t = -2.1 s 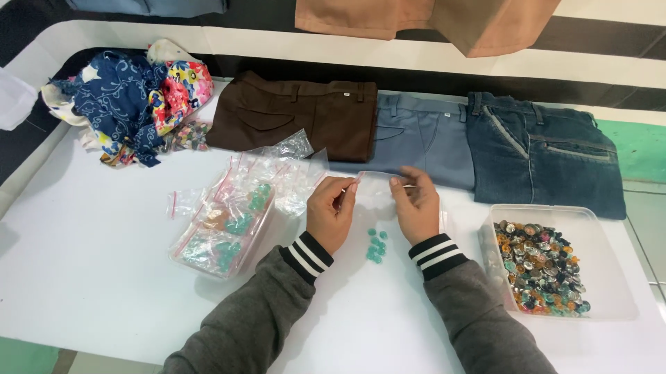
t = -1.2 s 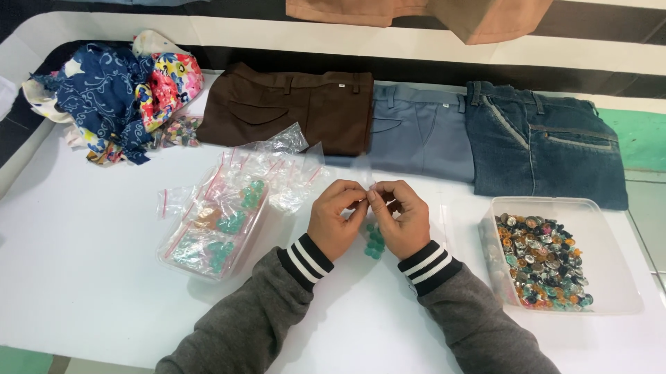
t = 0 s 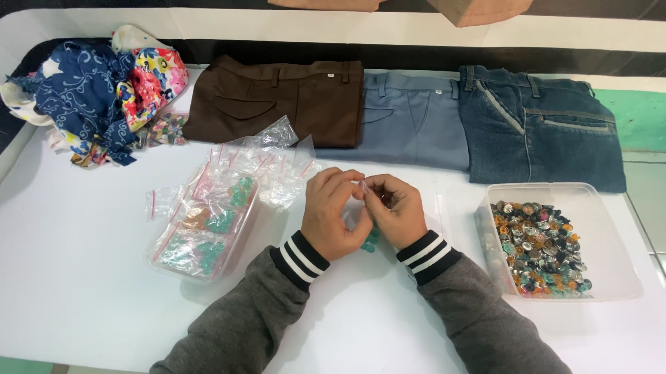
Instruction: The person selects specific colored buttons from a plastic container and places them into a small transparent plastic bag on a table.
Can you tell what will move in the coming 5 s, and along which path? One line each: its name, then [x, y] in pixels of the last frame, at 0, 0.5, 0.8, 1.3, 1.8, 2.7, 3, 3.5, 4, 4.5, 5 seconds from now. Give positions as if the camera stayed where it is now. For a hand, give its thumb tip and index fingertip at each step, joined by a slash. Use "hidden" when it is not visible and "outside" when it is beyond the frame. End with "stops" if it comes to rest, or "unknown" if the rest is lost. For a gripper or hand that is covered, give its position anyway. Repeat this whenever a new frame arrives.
teal buttons: [370, 224] [370, 224] [370, 224] [370, 224] [369, 222] [385, 180] hidden hidden hidden hidden hidden
teal buttons: [373, 235] [373, 235] [373, 235] [373, 235] [373, 235] [373, 235] [373, 235] [373, 235] [373, 235] [374, 222] [384, 188]
left hand: [366, 208]/[359, 204] [374, 211]/[367, 173] [373, 210]/[367, 176] [371, 204]/[361, 175] [366, 199]/[356, 176] [374, 204]/[362, 177] [375, 205]/[366, 175] [379, 215]/[374, 181] [371, 200]/[355, 176] [370, 200]/[355, 175] [374, 205]/[362, 177]
right hand: [364, 189]/[358, 186] [370, 183]/[371, 180] [365, 196]/[372, 180] [376, 188]/[376, 182] [379, 219]/[370, 210] [383, 184]/[384, 175] [379, 181]/[375, 176] [383, 202]/[379, 194] [380, 228]/[369, 216] [378, 231]/[371, 222] [386, 195]/[383, 182]

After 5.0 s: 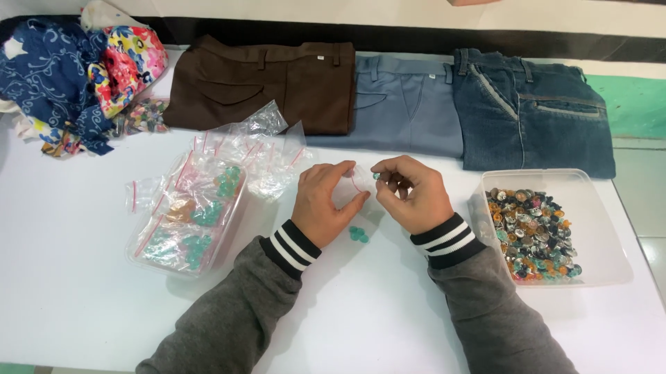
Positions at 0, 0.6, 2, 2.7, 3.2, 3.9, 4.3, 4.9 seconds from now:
small clear zip bag: [350, 185] [338, 177] [349, 184] [322, 168] [324, 171] [344, 183] [339, 178] [336, 177]
teal button: [364, 239] [364, 239] [374, 186] [344, 194] [345, 195] [365, 167] [378, 161] [394, 153]
left hand: [366, 195]/[354, 166] [357, 181]/[340, 152] [364, 191]/[353, 163] [344, 166]/[325, 140] [346, 168]/[327, 144] [367, 190]/[351, 161] [361, 181]/[344, 154] [357, 179]/[342, 156]
right hand: [379, 184]/[375, 171] [363, 215]/[360, 207] [378, 192]/[374, 180] [367, 189]/[367, 184] [348, 197]/[343, 193] [364, 171]/[363, 160] [375, 173]/[375, 160] [391, 172]/[389, 162]

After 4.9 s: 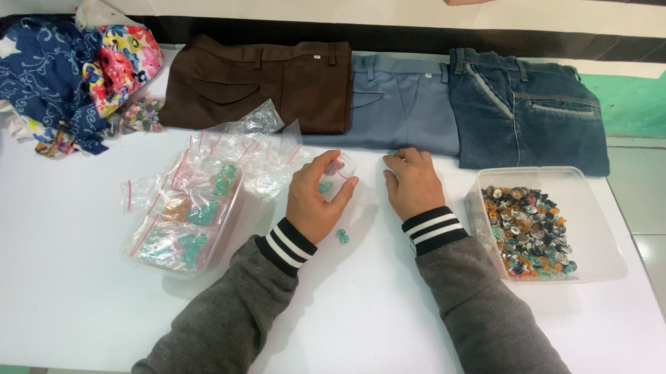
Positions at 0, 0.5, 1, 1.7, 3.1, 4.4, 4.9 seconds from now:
small clear zip bag: [334, 179] [335, 181] [338, 180] [331, 176] [345, 191] [360, 206] [359, 210]
teal button: [392, 154] [384, 157] [374, 161] hidden hidden hidden hidden
left hand: [355, 181]/[340, 157] [356, 183]/[342, 161] [361, 187]/[344, 161] [353, 179]/[335, 153] [360, 201]/[352, 162] [366, 193]/[356, 176] [382, 222]/[358, 175]
right hand: [389, 173]/[388, 163] [382, 172]/[384, 156] [374, 163]/[372, 153] [338, 249]/[347, 223] [355, 190]/[355, 189] [373, 186]/[369, 183] [364, 188]/[362, 185]

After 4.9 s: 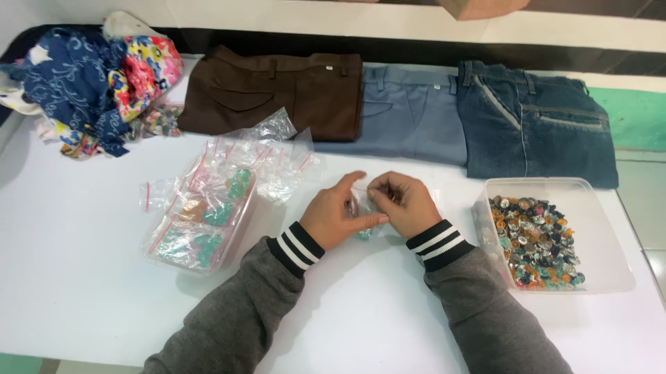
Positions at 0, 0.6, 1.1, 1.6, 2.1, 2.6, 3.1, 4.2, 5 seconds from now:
small clear zip bag: [364, 213] [353, 213] [365, 203] [358, 199] [350, 195] [352, 207] [236, 221] hidden hidden
left hand: [386, 224]/[364, 179] [353, 202]/[351, 195] [346, 191]/[339, 199] [344, 191]/[341, 195] [338, 187]/[335, 195] [332, 206]/[326, 214] [203, 218]/[193, 224] [233, 231]/[228, 216] [468, 269]/[493, 261]
right hand: [370, 191]/[367, 189] [359, 195]/[356, 191] [361, 194]/[362, 175] [360, 197]/[361, 180] [354, 196]/[355, 191] [367, 206]/[362, 200] [250, 218]/[250, 201] [296, 211]/[300, 177] [498, 325]/[486, 305]

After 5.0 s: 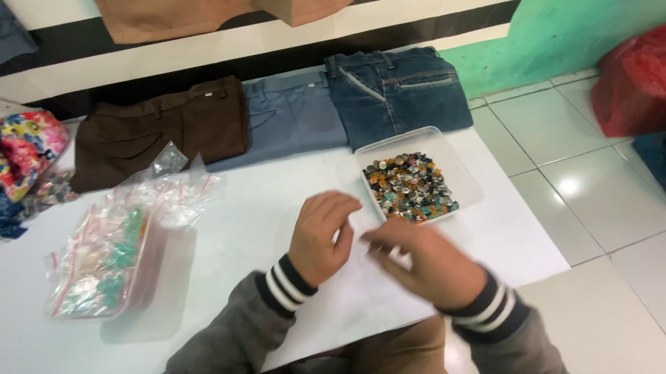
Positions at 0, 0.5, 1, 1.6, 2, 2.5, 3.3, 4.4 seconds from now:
left hand: [344, 221]/[360, 207] [362, 159]/[380, 153] [355, 156]/[369, 145] [358, 158]/[372, 150] [358, 157]/[372, 151] [360, 156]/[373, 152] [358, 156]/[371, 153] [358, 162]/[371, 159]
right hand: [370, 255]/[360, 243] [382, 194]/[385, 176] [383, 186]/[377, 177] [400, 183]/[394, 176] [391, 186]/[384, 180] [382, 186]/[373, 176] [389, 181]/[386, 163] [390, 190]/[385, 185]

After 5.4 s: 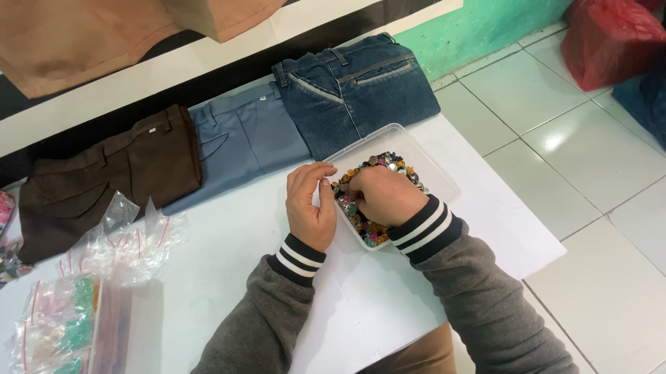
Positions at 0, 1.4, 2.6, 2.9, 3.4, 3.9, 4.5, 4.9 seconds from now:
small dark green button: hidden hidden hidden [356, 174] [355, 173] [354, 172] [303, 196] [235, 228]
left hand: [323, 179]/[336, 171] [324, 181]/[338, 176] [337, 184]/[347, 178] [344, 180]/[349, 174] [346, 178]/[345, 172] [333, 176]/[335, 167] [307, 203]/[303, 197] [244, 234]/[239, 228]
right hand: [361, 202]/[354, 200] [362, 203]/[354, 195] [373, 193]/[363, 190] [361, 181]/[356, 170] [366, 193]/[359, 186] [355, 179]/[350, 167] [310, 200]/[301, 191] [240, 232]/[229, 223]

